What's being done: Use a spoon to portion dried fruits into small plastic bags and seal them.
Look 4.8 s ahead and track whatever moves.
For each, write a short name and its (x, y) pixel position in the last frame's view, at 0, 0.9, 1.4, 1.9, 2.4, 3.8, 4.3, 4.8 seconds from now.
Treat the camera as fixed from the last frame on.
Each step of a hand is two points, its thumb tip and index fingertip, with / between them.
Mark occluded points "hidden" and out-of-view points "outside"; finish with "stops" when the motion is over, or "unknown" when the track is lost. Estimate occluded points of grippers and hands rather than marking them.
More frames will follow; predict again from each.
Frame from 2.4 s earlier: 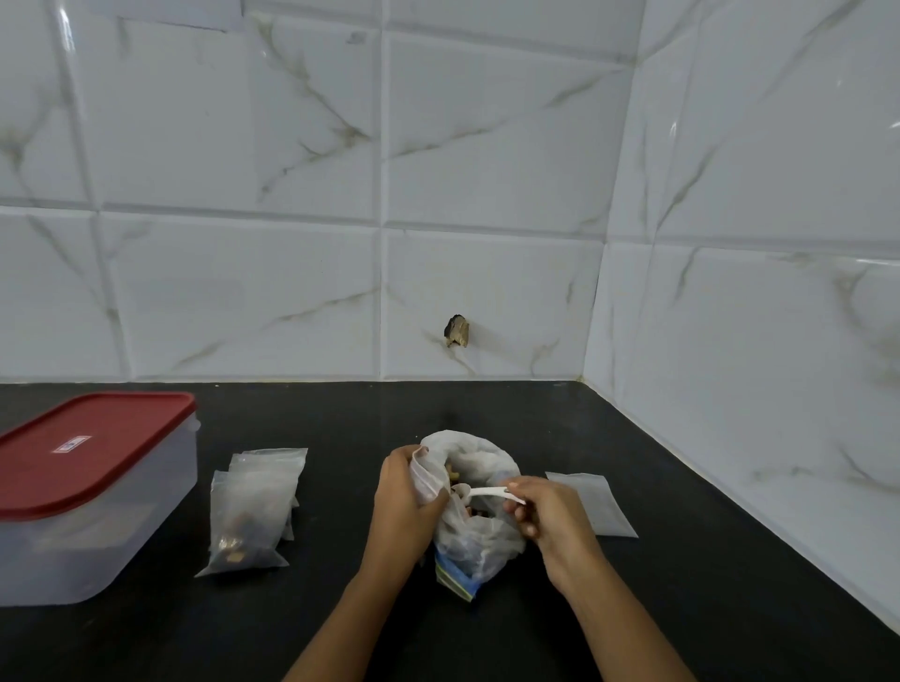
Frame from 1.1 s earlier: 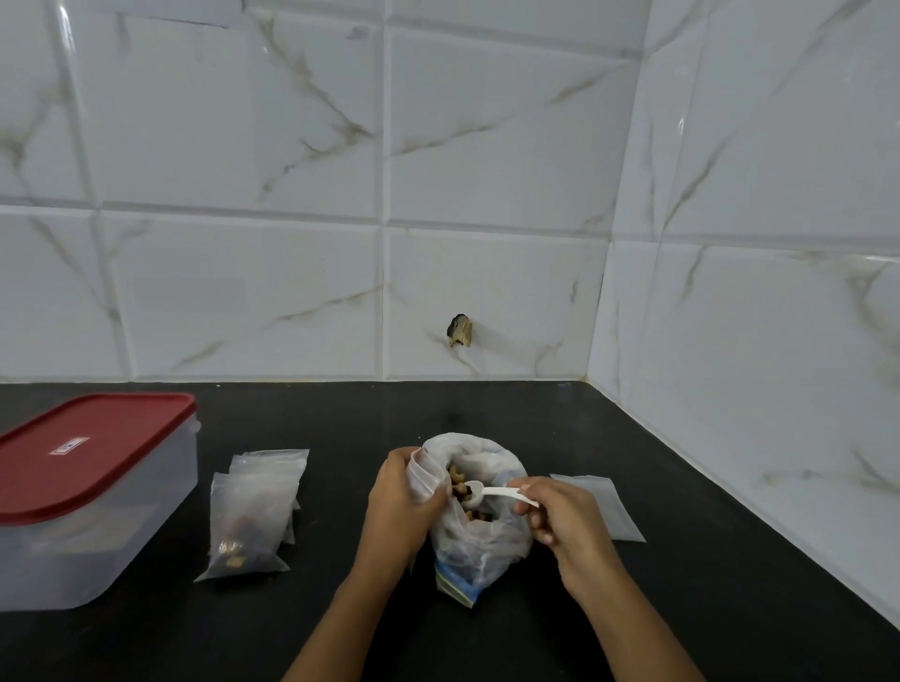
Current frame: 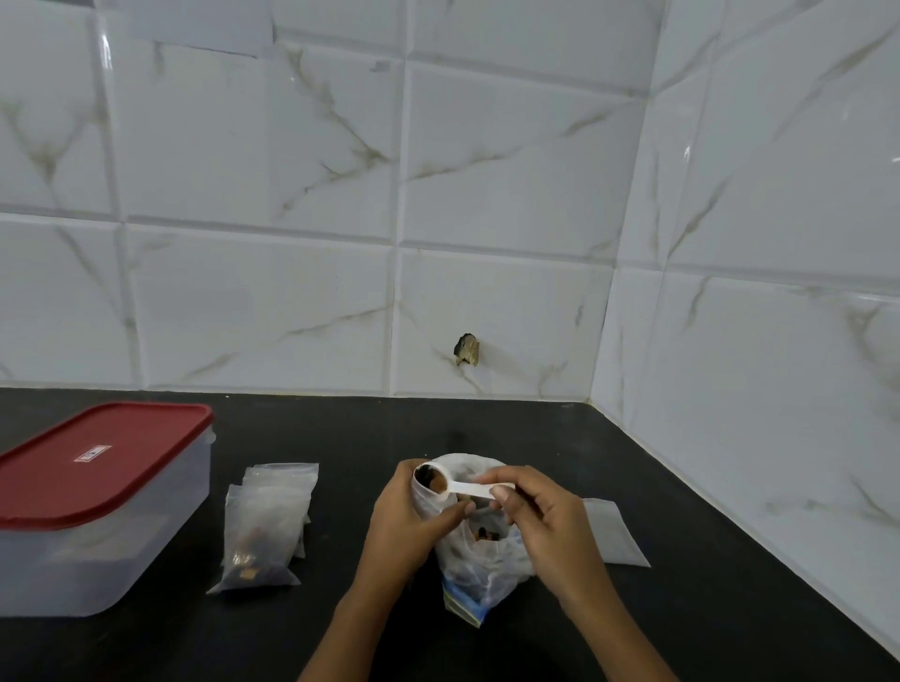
white plastic measuring spoon: (458, 487) (486, 472) (497, 507) (504, 515) (512, 524) stops
small clear zip bag: (432, 498) (432, 498) (455, 504) (434, 512) (359, 553) (347, 575) (346, 579) (272, 570)
left hand: (473, 507)/(445, 473) (469, 499)/(430, 467) (492, 502)/(451, 470) (476, 512)/(418, 462) (381, 548)/(344, 490) (323, 525)/(342, 539) (312, 524)/(334, 525) (228, 514)/(233, 513)
right hand: (496, 484)/(476, 483) (519, 490)/(505, 472) (511, 511)/(490, 493) (440, 517)/(447, 500) (392, 529)/(409, 492) (365, 531)/(381, 504) (364, 535)/(378, 505) (297, 522)/(307, 508)

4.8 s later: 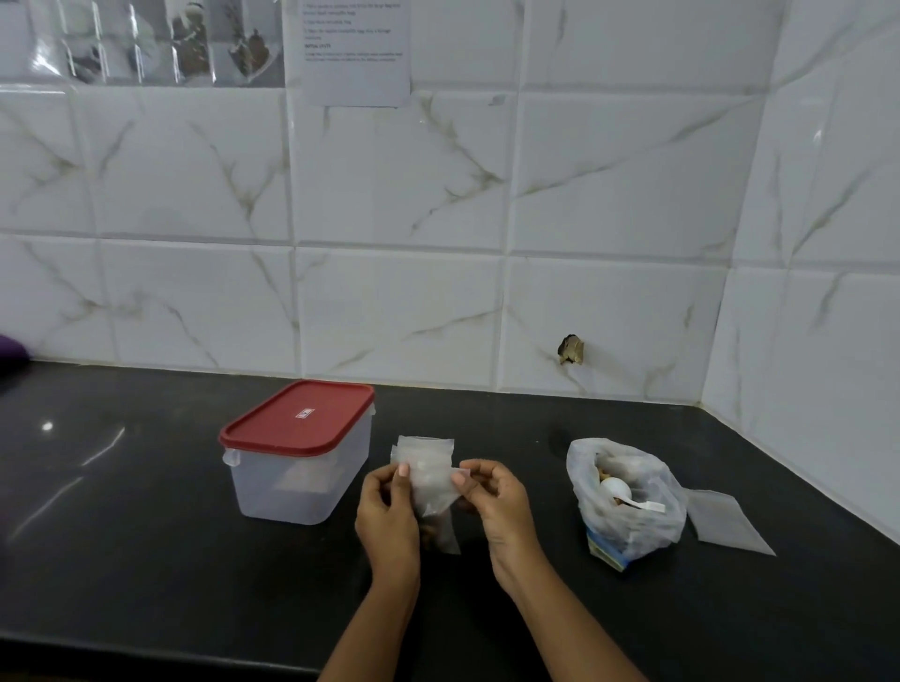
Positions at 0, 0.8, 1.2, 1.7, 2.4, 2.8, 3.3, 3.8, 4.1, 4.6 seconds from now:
small clear zip bag: (436, 506) (429, 507) (427, 505) (417, 488) (424, 486) (407, 495) stops
small clear zip bag: (726, 520) (726, 520) (726, 520) (726, 520) (726, 520) (726, 520) (726, 520) (725, 505) (726, 487) (681, 431)
left hand: (405, 460)/(409, 459) (396, 464)/(403, 466) (397, 471)/(397, 472) (392, 466)/(387, 464) (401, 466)/(382, 438) (491, 437)/(472, 399) (698, 456)/(686, 449) (712, 509)/(689, 507) (702, 483)/(688, 459) (630, 421)/(632, 424)
right hand: (451, 473)/(458, 464) (431, 471)/(430, 471) (432, 469)/(430, 467) (425, 474)/(445, 452) (443, 461)/(460, 438) (535, 435)/(544, 410) (714, 465)/(710, 443) (724, 518)/(736, 489) (740, 495)/(750, 457) (690, 427)/(695, 410)

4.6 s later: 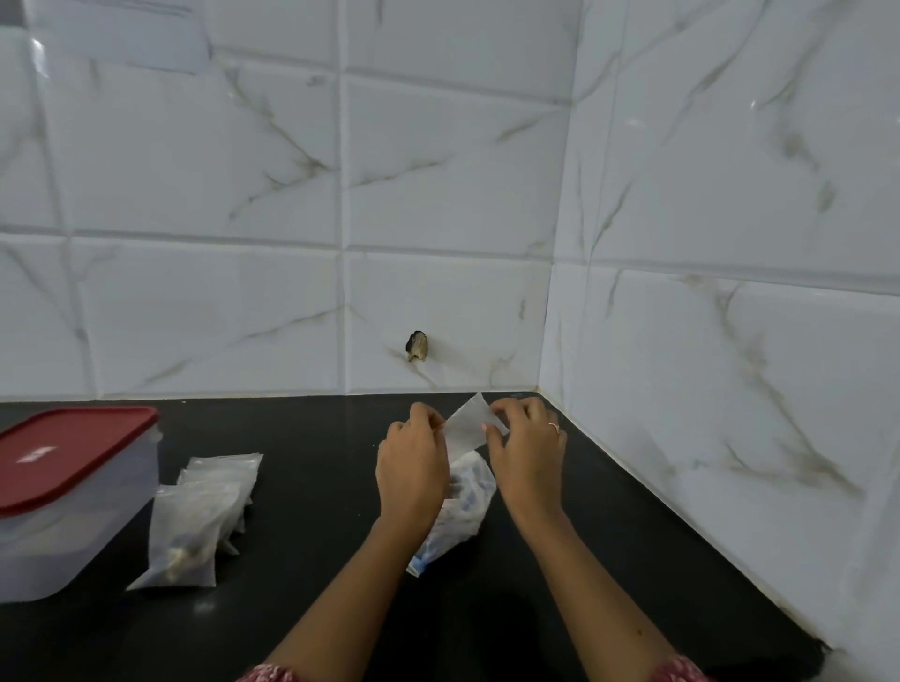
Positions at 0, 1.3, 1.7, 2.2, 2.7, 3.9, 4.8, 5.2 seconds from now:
white plastic measuring spoon: hidden hidden hidden (436, 487) (453, 484) (446, 503) (467, 494) (443, 454)
small clear zip bag: (468, 427) (397, 476) (396, 473) (388, 481) (390, 494) (401, 507) (390, 492) (400, 479)
left hand: (431, 420)/(436, 423) (412, 492)/(420, 457) (425, 492)/(408, 460) (416, 498)/(399, 457) (430, 511)/(400, 457) (429, 526)/(402, 461) (433, 500)/(394, 450) (437, 486)/(406, 450)
right hand: (487, 420)/(493, 402) (419, 483)/(401, 479) (428, 480)/(400, 476) (446, 492)/(443, 489) (470, 478)/(463, 462) (469, 490)/(461, 493) (491, 498)/(474, 495) (468, 455)/(451, 455)

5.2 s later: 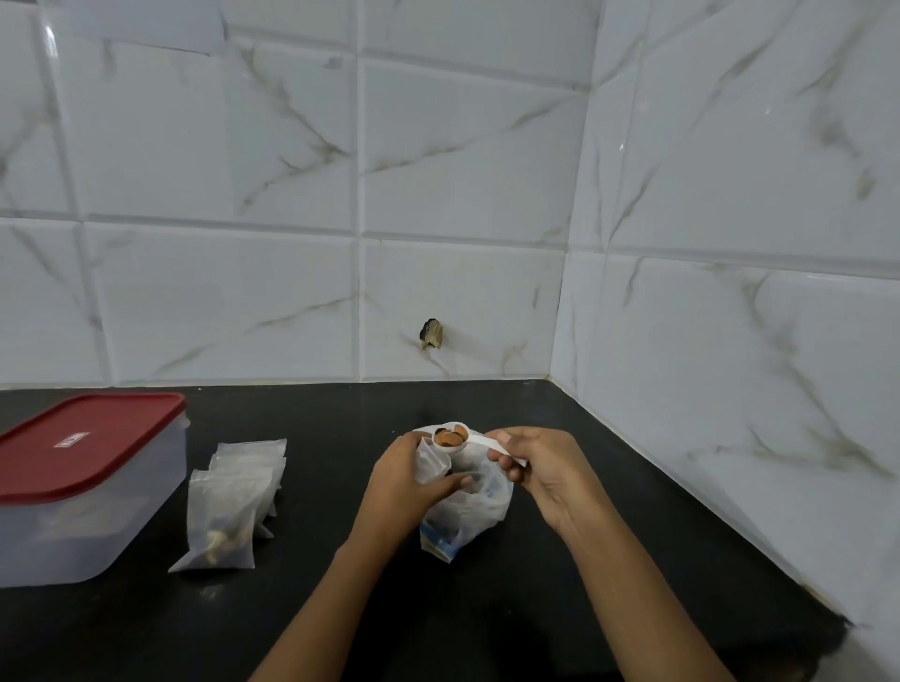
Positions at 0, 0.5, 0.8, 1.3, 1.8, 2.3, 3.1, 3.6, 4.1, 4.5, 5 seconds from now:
white plastic measuring spoon: (477, 440) (435, 461) (435, 456) (478, 463) (462, 478) (465, 485) (472, 482) (479, 433) (439, 447) (474, 461) (462, 481)
small clear zip bag: (433, 464) (418, 474) (418, 475) (418, 477) (414, 479) (416, 482) (419, 478) (432, 460) (418, 464) (410, 470) (414, 481)
left hand: (469, 472)/(435, 436) (459, 477)/(431, 445) (456, 474)/(433, 442) (450, 482)/(421, 443) (437, 496)/(415, 448) (441, 499)/(422, 451) (459, 489)/(425, 447) (472, 471)/(440, 436) (460, 466)/(431, 437) (447, 479)/(411, 443) (431, 487)/(401, 456)
right hand: (499, 441)/(483, 441) (475, 452)/(444, 451) (453, 495)/(441, 476) (497, 457)/(483, 450) (476, 468)/(460, 467) (478, 477)/(470, 476) (494, 489)/(476, 488) (505, 434)/(488, 427) (457, 476)/(443, 456) (496, 455)/(478, 448) (477, 472)/(474, 473)

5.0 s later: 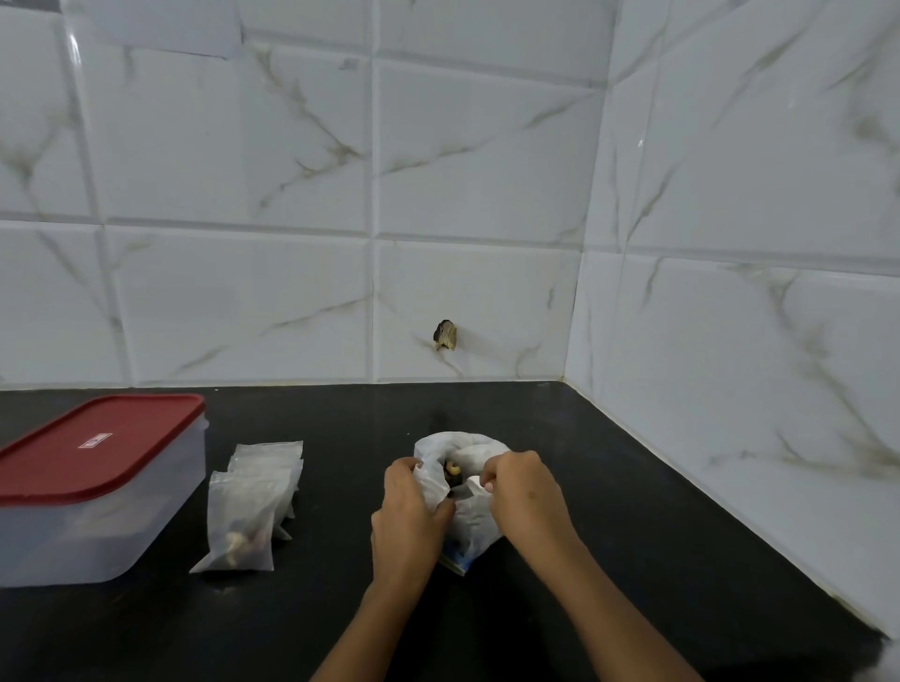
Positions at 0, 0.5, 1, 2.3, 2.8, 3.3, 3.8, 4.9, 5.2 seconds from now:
white plastic measuring spoon: (480, 485) (493, 495) (508, 474) (454, 458) (455, 460) (468, 448) (483, 482) (498, 485) (498, 485)
small clear zip bag: (432, 485) (427, 486) (432, 475) (432, 472) (435, 477) (432, 472) (430, 473) (335, 485) (311, 510)
left hand: (449, 491)/(418, 459) (445, 495)/(424, 467) (465, 482)/(427, 439) (473, 469)/(443, 438) (473, 471)/(440, 440) (471, 471)/(434, 435) (461, 478)/(426, 459) (357, 477)/(319, 438) (354, 508)/(278, 453)
right hand: (495, 476)/(491, 477) (505, 491)/(501, 495) (526, 475)/(516, 476) (461, 491)/(454, 483) (469, 474)/(458, 475) (492, 457)/(481, 443) (503, 479)/(495, 465) (353, 493)/(351, 471) (341, 488)/(336, 452)

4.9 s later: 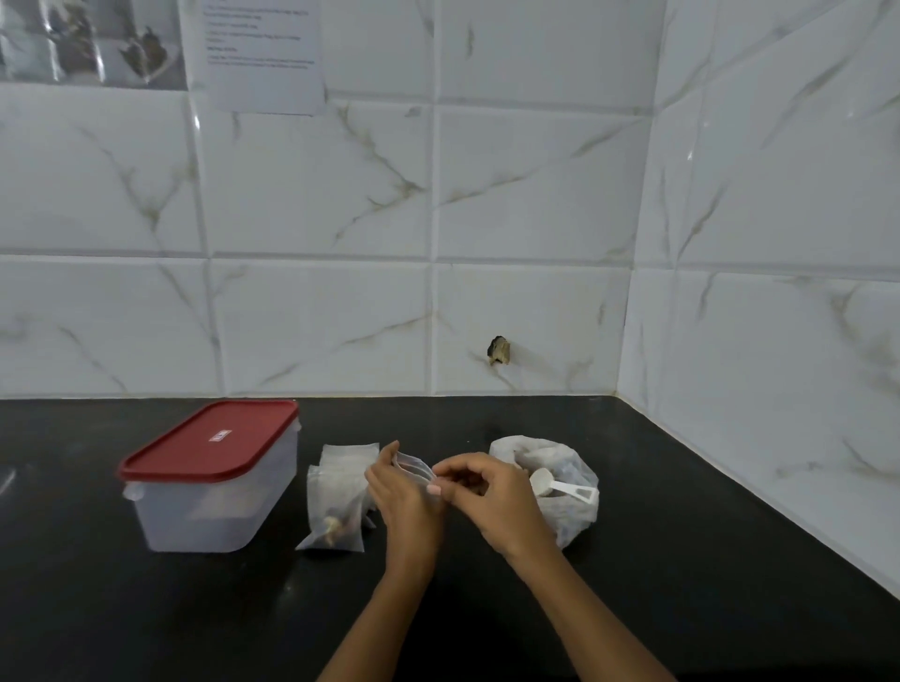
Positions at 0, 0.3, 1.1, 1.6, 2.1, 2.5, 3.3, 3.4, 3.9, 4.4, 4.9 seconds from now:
small clear zip bag: (416, 478) (396, 499) (384, 525) (377, 525) (373, 525) (366, 528) (366, 527) (366, 526) (348, 523) (344, 527) (337, 516)
left hand: (433, 473)/(399, 438) (432, 500)/(366, 449) (371, 490)/(362, 475) (367, 493)/(344, 477) (351, 491)/(353, 491) (332, 490)/(342, 496) (344, 490)/(352, 493) (343, 490)/(353, 494) (319, 486)/(335, 488) (307, 485)/(315, 496) (302, 484)/(306, 488)
right hand: (435, 484)/(431, 465) (422, 481)/(417, 449) (397, 486)/(406, 459) (398, 485)/(398, 467) (386, 494)/(396, 461) (372, 498)/(380, 473) (365, 497)/(383, 467) (365, 496)/(381, 468) (366, 487)/(371, 498) (367, 493)/(362, 497) (362, 481)/(360, 491)

